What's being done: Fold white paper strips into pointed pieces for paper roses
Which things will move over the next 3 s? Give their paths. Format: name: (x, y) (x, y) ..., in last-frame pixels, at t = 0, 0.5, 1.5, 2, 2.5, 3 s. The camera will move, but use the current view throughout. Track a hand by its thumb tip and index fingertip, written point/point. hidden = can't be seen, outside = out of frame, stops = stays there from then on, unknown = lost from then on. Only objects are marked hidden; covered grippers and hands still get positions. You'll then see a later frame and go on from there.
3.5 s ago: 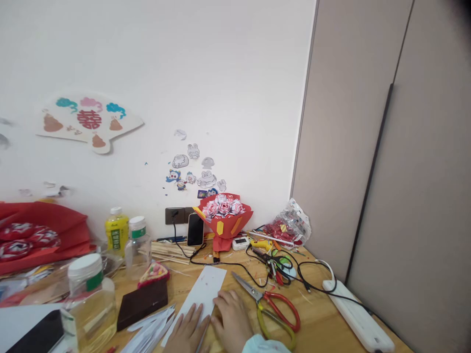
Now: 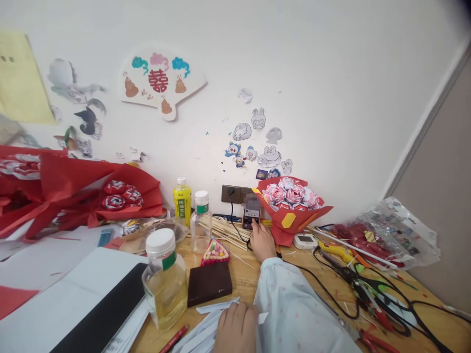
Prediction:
folded white paper strip: hidden hidden (269, 342) (273, 328) (279, 321) (281, 325)
left hand: (243, 318)/(255, 313) (256, 327)/(263, 314) unknown
right hand: (254, 233)/(251, 221) (253, 232)/(251, 219) (275, 325)/(271, 346) (277, 312)/(282, 339) (284, 309)/(285, 330) (281, 310)/(274, 320)

